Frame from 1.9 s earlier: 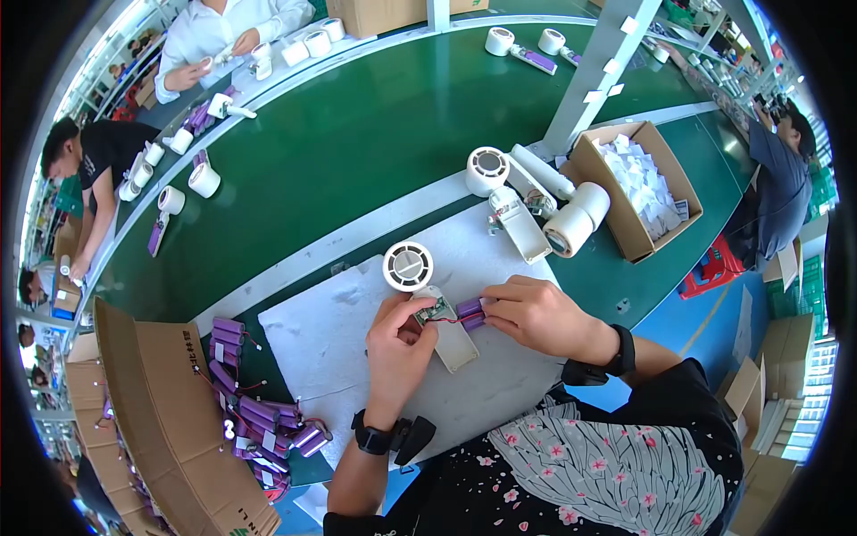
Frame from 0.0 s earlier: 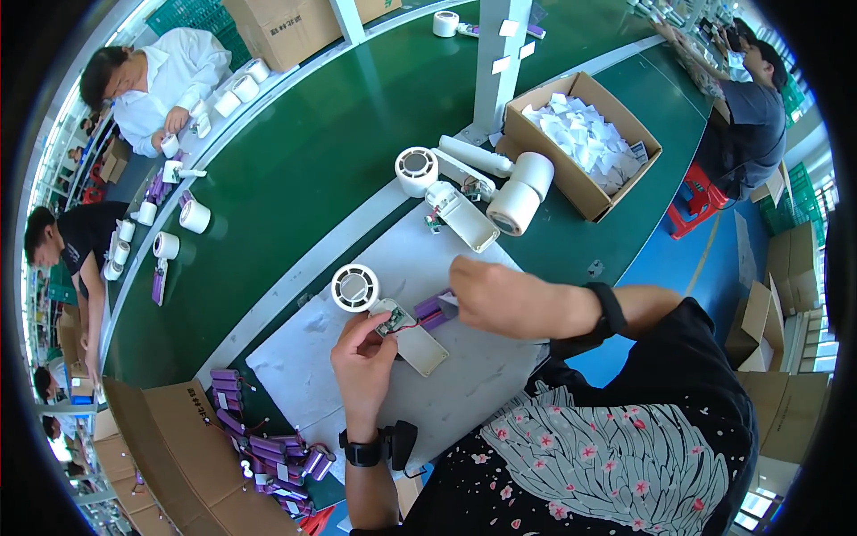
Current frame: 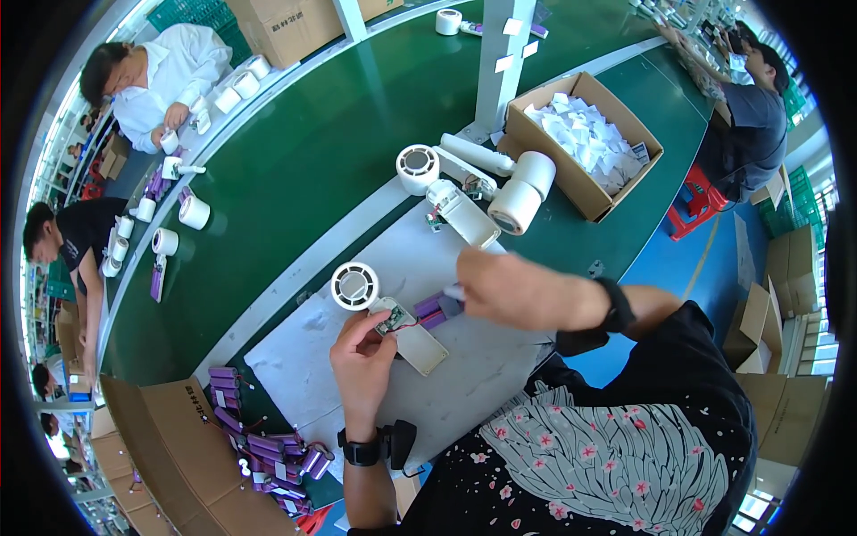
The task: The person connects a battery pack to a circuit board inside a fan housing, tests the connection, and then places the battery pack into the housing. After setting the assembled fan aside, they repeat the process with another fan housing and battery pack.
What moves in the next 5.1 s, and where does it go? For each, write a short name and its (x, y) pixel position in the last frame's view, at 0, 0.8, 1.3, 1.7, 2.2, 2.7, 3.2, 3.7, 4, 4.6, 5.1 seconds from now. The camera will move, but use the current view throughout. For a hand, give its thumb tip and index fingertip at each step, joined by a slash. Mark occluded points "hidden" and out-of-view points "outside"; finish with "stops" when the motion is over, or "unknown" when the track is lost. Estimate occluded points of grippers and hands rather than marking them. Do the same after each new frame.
white handheld fan housing: (383, 318) (409, 315) (418, 321) (421, 319) (423, 314) (424, 313) (430, 310) (439, 301) (440, 298) (442, 292) (446, 286)
purple battery pack: (437, 310) (443, 325) (447, 329) (450, 351) (437, 356) (436, 351) (442, 350) (452, 343) (456, 342) (462, 337) (470, 334)
left hand: (389, 339)/(385, 313) (390, 338)/(384, 310) (395, 337)/(387, 312) (393, 335)/(387, 312) (392, 334)/(386, 310) (393, 335)/(388, 312) (394, 335)/(390, 315) (400, 343)/(389, 312) (407, 350)/(390, 310) stops
right hand: (476, 291)/(471, 281) (452, 327)/(411, 313) (478, 356)/(404, 330) (468, 366)/(406, 337) (457, 370)/(400, 346) (457, 367)/(416, 343) (459, 365)/(419, 339) (455, 364)/(436, 344) (451, 362)/(433, 339) (447, 365)/(417, 336) (448, 362)/(416, 333)

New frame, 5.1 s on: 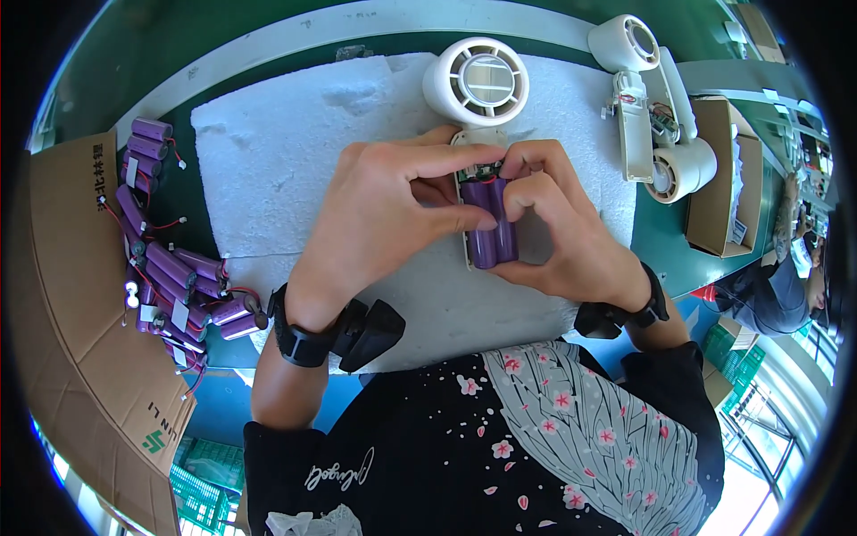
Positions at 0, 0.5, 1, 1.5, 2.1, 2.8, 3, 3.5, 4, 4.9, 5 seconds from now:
white handheld fan housing: (481, 150) (470, 136) (488, 136) (504, 129) outside stops
purple battery pack: (489, 222) (479, 206) (494, 197) (509, 187) outside stops
white handheld fan housing: (631, 94) (631, 94) (631, 94) (631, 94) (631, 94) (631, 94) (631, 94) (630, 94) (492, 150) (476, 157) (482, 161)
purple battery pack: (238, 316) (238, 316) (238, 316) (238, 316) (238, 316) (291, 327) (711, 65) (629, 29) (549, 71) (570, 149) (571, 151)
small green circuit board: hidden hidden hidden hidden hidden hidden hidden hidden (453, 169) (428, 171) (435, 178)
left hand: (473, 219)/(488, 154) (481, 213)/(488, 149) (484, 212)/(495, 143) (484, 207)/(505, 144) (481, 154)/(487, 133) (509, 197)/(517, 184) (487, 184)/(490, 170) (482, 183)/(486, 165) (468, 192)/(462, 156) (448, 201)/(446, 157) (453, 210)/(454, 164)
right hand: (497, 263)/(514, 215) (498, 249)/(499, 175) (501, 188)/(499, 175) (504, 254)/(499, 197) (317, 256)/(270, 212) (317, 402)/(276, 265) (669, 44)/(628, 31) (606, 49)/(631, 27) (491, 92)/(530, 61) (557, 177)/(556, 149) (556, 173)/(556, 149)

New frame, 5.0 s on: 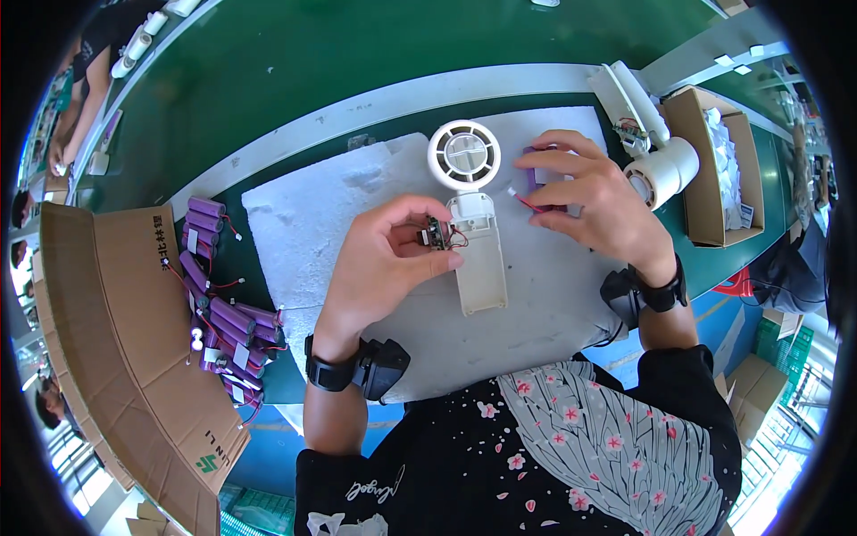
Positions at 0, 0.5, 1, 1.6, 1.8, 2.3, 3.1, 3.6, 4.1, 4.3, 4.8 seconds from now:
purple battery pack: (546, 189) (562, 201) (520, 248) (514, 256) (510, 260) (510, 264) (531, 252) (535, 244) stops
small green circuit board: (437, 234) (440, 230) (443, 228) (446, 226) (449, 231) (452, 236) (453, 240) (445, 235) (447, 234) (447, 232) (452, 224)
left hand: (455, 258)/(450, 221) (457, 249)/(448, 218) (459, 246)/(452, 217) (457, 246)/(453, 218) (459, 251)/(456, 223) (453, 260)/(456, 242) (460, 268)/(463, 240) (456, 259)/(458, 229) (449, 257)/(453, 223) (452, 257)/(453, 220) (453, 250)/(455, 214)
right hand: (541, 211)/(535, 190) (528, 200)/(547, 197) (487, 247)/(508, 243) (483, 250)/(492, 250) (477, 255)/(493, 255) (477, 262)/(494, 259) (492, 257)/(485, 249) (492, 251)/(481, 243) stops

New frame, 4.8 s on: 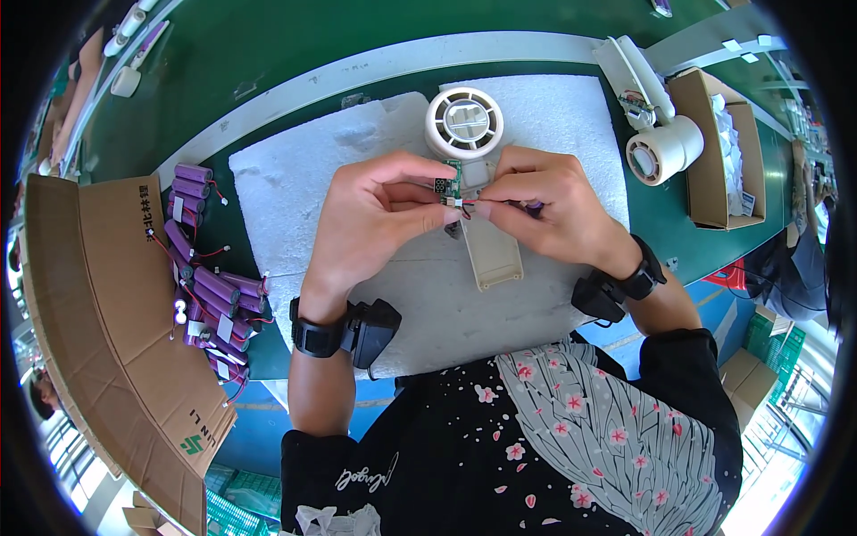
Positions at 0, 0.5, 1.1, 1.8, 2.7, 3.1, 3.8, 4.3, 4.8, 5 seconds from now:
small green circuit board: (450, 186) (459, 187) (476, 190) (485, 188) (484, 187) (488, 190) (488, 197) (485, 197) (480, 194) (480, 191)
left hand: (450, 213)/(453, 175) (448, 215)/(462, 172) (456, 217)/(470, 174) (450, 211)/(464, 178) (472, 224)/(468, 177) (477, 225)/(464, 178) (474, 222)/(466, 176) (466, 223)/(464, 180) (468, 212)/(469, 184) (468, 202)/(483, 185)
right hand: (490, 213)/(485, 204) (488, 212)/(490, 210) (483, 210)/(471, 166) (483, 209)/(476, 166) (487, 204)/(488, 168) (496, 201)/(493, 174) (503, 205)/(495, 183) (502, 206)/(492, 184) (501, 202)/(494, 181) (501, 200)/(501, 176)

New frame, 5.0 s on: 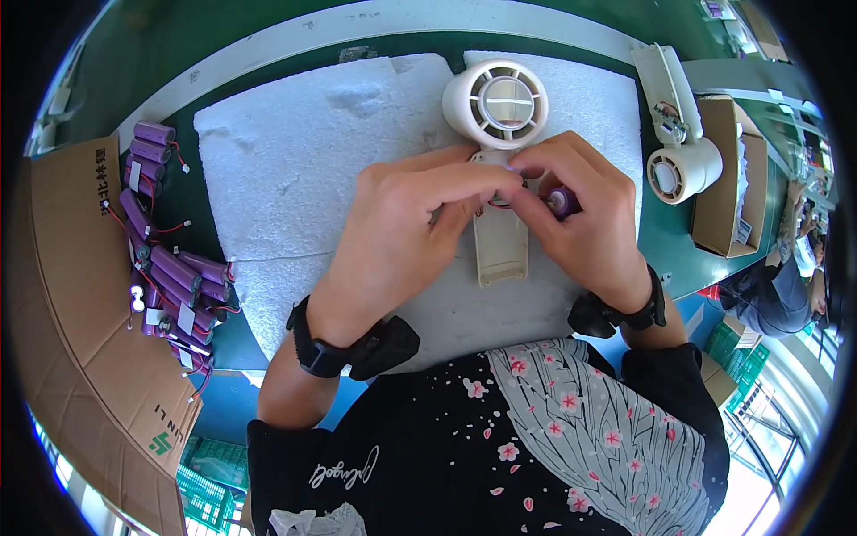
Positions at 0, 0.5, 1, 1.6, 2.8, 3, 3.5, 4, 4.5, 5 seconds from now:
white handheld fan housing: (498, 167) (486, 154) (477, 145) (483, 147) (472, 149) (462, 147) (467, 145) (465, 148) (468, 150) (473, 149)
purple battery pack: (562, 202) (565, 223) (556, 191) (544, 189) (534, 188) (548, 185) (537, 189) (543, 244) (542, 240) (502, 244)
small green circuit board: (494, 181) (497, 172) (477, 164) (482, 164) (470, 161) (463, 160) (474, 157) (471, 162) (478, 166) (482, 163)
left hand: (478, 191)/(499, 174) (464, 181)/(497, 162) (448, 186)/(485, 152) (468, 185)/(493, 151) (460, 186)/(482, 146) (447, 182)/(466, 141) (454, 178)/(477, 141) (453, 189)/(473, 147) (457, 189)/(479, 152) (453, 190)/(483, 152)
right hand: (514, 193)/(520, 167) (548, 240)/(546, 207) (572, 200)/(560, 177) (568, 208)/(568, 188) (565, 194)/(568, 181) (619, 181)/(627, 169) (554, 209)/(552, 165) (552, 271)/(505, 188) (557, 293)/(520, 194) (519, 282)/(499, 201)

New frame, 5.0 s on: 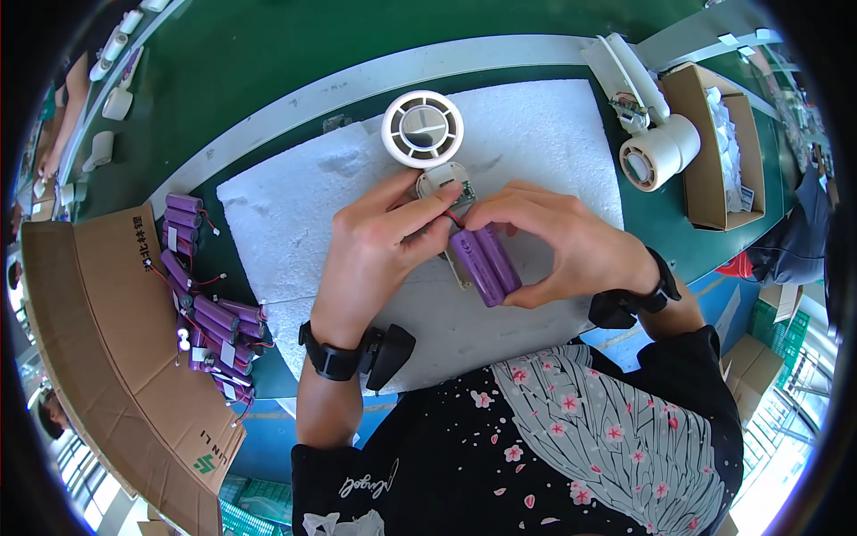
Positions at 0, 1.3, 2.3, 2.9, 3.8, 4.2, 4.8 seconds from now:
white handheld fan housing: (445, 185) (464, 176) (474, 163) (474, 162) (473, 25) outside outside
purple battery pack: (485, 264) (482, 242) (490, 229) (491, 220) (489, 62) outside outside
left hand: (435, 223)/(453, 186) (449, 239)/(456, 183) (460, 239)/(460, 181) (460, 229)/(463, 175) (442, 185)/(423, 130) (358, 164)/(334, 137) (274, 294)/(262, 283)
right hand: (509, 295)/(471, 226) (502, 277)/(499, 257) (497, 273)/(507, 242) (470, 232)/(468, 202) (493, 150)/(473, 90) (480, 167)/(475, 157) (472, 174)/(470, 170)

